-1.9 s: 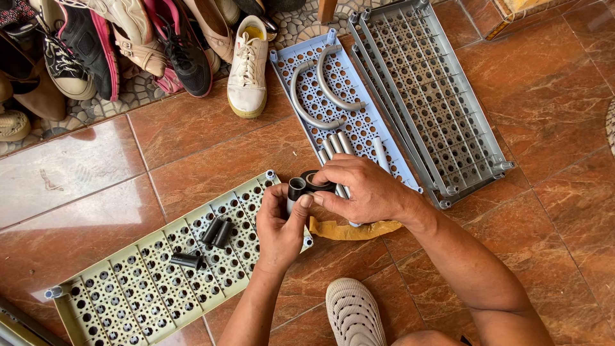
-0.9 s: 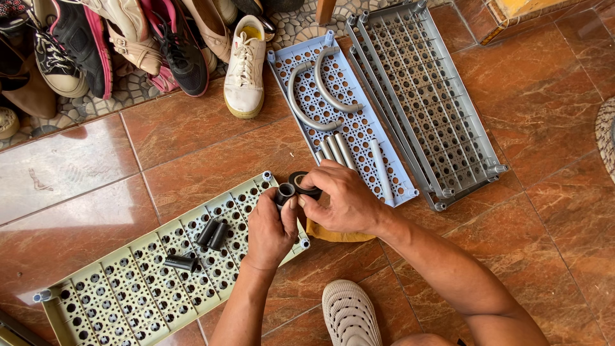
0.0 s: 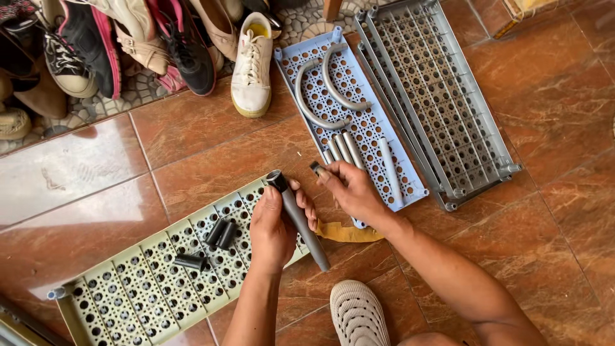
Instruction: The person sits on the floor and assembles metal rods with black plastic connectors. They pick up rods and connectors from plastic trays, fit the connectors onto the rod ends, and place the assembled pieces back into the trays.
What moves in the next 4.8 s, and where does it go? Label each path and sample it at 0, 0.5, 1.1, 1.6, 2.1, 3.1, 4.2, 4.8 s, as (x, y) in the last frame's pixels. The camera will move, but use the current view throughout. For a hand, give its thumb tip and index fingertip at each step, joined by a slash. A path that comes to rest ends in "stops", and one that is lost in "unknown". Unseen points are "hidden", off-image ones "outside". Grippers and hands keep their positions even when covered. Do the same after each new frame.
black tape roll: (319, 170) (313, 176) (317, 177) (322, 177) (318, 186) (328, 199) (332, 191) (368, 203)
dark gray rod with black end: (300, 222) (281, 228) (292, 213) (300, 224) (287, 234) outside hidden hidden
left hand: (268, 187)/(295, 186) (259, 183)/(279, 193) (284, 186)/(290, 177) (318, 228)/(315, 214) (311, 207)/(308, 225) outside (133, 226)/(118, 220) (364, 208)/(361, 190)
right hand: (324, 177)/(320, 178) (322, 183)/(315, 184) (304, 201)/(285, 188) (332, 189)/(323, 184) (314, 209)/(318, 196) (332, 197)/(331, 199) (339, 200)/(334, 200) (367, 222)/(362, 211)

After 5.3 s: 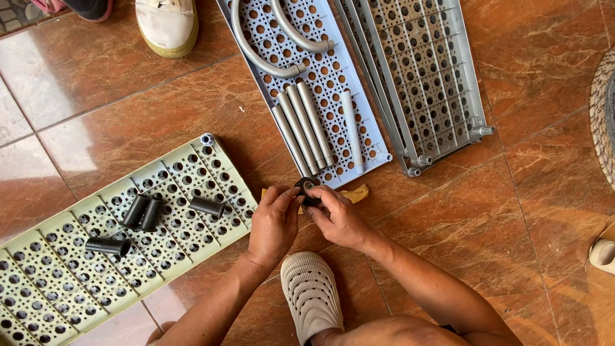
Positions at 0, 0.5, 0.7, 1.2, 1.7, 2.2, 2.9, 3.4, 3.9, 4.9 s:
black tape roll: (307, 191) (312, 198) (313, 200) (316, 202) (381, 137) (368, 133) (311, 190) (315, 175) (313, 167) (317, 168)
pale blue-gray rod: (352, 131) (352, 131) (352, 131) (352, 131) (352, 131) (354, 119) (288, 190) (286, 182) (251, 206) (269, 188)
left hand: (299, 199)/(297, 189) (300, 204)/(299, 199) (298, 210)/(298, 203) (299, 222)/(304, 211) (226, 152)/(213, 139) (175, 158)/(169, 150) (271, 194)/(260, 171) (276, 197)/(268, 166) (237, 166)/(258, 160) (284, 192)/(276, 173)
right hand: (308, 209)/(307, 193) (312, 215)/(312, 200) (314, 218)/(313, 205) (317, 218)/(313, 206) (366, 152)/(377, 137) (350, 148)/(361, 135) (302, 216)/(304, 196) (299, 198)/(308, 179) (308, 196)/(307, 176) (315, 192)/(312, 174)

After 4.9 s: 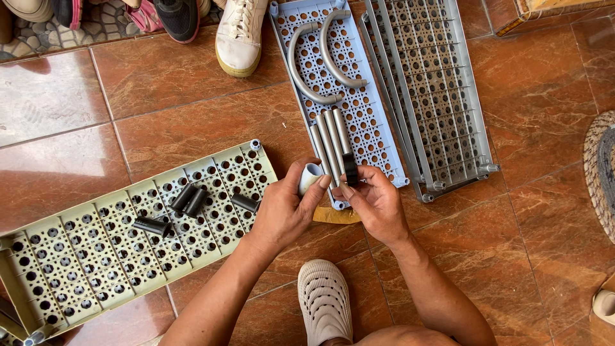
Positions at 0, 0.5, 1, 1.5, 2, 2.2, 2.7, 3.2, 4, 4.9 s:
black tape roll: (350, 169) (349, 170) (348, 172) (348, 172) (344, 171) (337, 177) (334, 183) (328, 186) (322, 186) (310, 180)
pale blue-gray rod: (307, 183) (311, 182) (296, 184) (305, 188) (283, 198) (285, 200) (281, 198) (285, 199) (291, 196) (240, 222)
left hand: (325, 181)/(316, 168) (324, 183)/(311, 174) (333, 201)/(330, 176) (336, 205)/(337, 181) (328, 194)/(317, 170) (331, 199)/(326, 171) (327, 197)/(324, 177) (322, 193)/(317, 191) (316, 190)/(308, 190) (261, 205)/(260, 178)
right hand: (346, 190)/(345, 174) (346, 191)/(345, 176) (346, 192)/(344, 176) (346, 192)/(344, 175) (344, 191)/(340, 176) (337, 195)/(334, 179) (333, 201)/(327, 183) (336, 198)/(327, 187) (327, 195)/(322, 189) (313, 195)/(311, 189)

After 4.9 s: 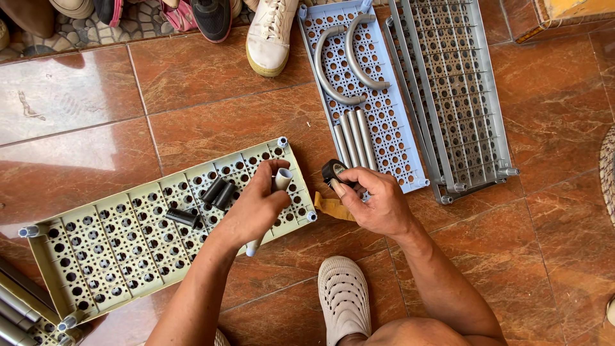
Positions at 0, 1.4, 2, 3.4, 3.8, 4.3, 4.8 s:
pale blue-gray rod: (268, 211) (299, 187) (288, 199) (300, 191) (297, 193) (297, 217) (304, 227)
left hand: (288, 196)/(286, 172) (326, 189)/(313, 156) (326, 183)/(314, 158) (304, 188)/(306, 183) (294, 184)/(308, 193) (297, 187)/(300, 197) (310, 212)/(308, 221)
right hand: (338, 188)/(336, 182) (334, 186)/(336, 180) (335, 188)/(337, 179) (326, 203)/(334, 183) (329, 200)/(335, 181) (333, 198)/(337, 180) (335, 198)/(334, 182)

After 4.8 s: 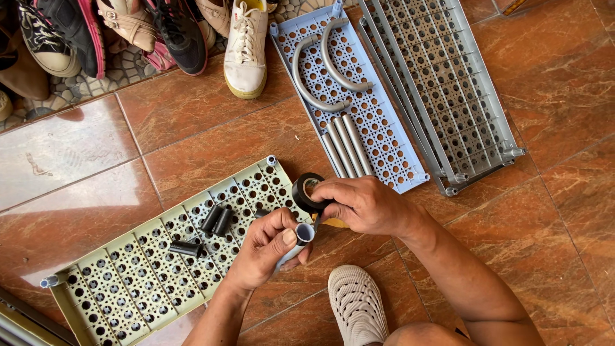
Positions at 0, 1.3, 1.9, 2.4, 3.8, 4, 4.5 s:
black tape roll: (310, 192) (287, 210) (301, 234) (300, 222) (326, 216) (327, 212) (322, 199)
pale blue-gray rod: (291, 247) (247, 259) (208, 233) (212, 231) (252, 218) (248, 241) (262, 239)
left hand: (294, 232)/(297, 240) (304, 242)/(297, 232) (261, 200)/(249, 179) (258, 199)/(245, 179) (269, 213)/(270, 192) (272, 222)/(274, 197) (280, 220)/(276, 211)
right hand: (321, 213)/(316, 198) (304, 245)/(287, 220) (295, 239)/(304, 247) (300, 233)/(305, 240) (321, 229)/(323, 231) (323, 226)/(325, 228) (320, 211)/(322, 213)

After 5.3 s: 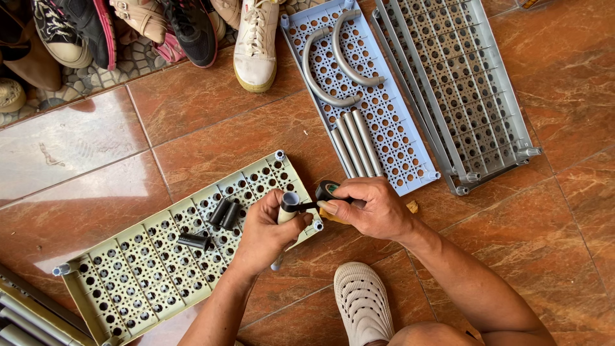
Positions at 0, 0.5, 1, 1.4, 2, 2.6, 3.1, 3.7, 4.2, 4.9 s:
black tape roll: (330, 193) (337, 188) (335, 186) (337, 182) (333, 181) (330, 177) (327, 178) (333, 173) (332, 180) (331, 174)
pale blue-gray rod: (283, 230) (292, 220) (290, 221) (297, 205) (295, 222) (297, 225) (296, 207) (302, 202) (309, 210) (302, 215)
left hand: (308, 217)/(298, 211) (312, 226)/(316, 212) (316, 212)/(303, 202) (316, 203)/(317, 195) (318, 205)/(318, 205) (322, 204)/(317, 202) (320, 203)/(314, 196) (323, 202)/(321, 196) (326, 212)/(327, 207) (323, 204)/(325, 200)
right hand: (327, 209)/(328, 205) (330, 207)/(332, 197) (332, 200)/(333, 194) (334, 196)/(334, 189) (331, 197)/(327, 188) (333, 197)/(325, 183) (328, 196)/(322, 184) (332, 195)/(327, 182) (336, 201)/(330, 187) (331, 195)/(328, 184)

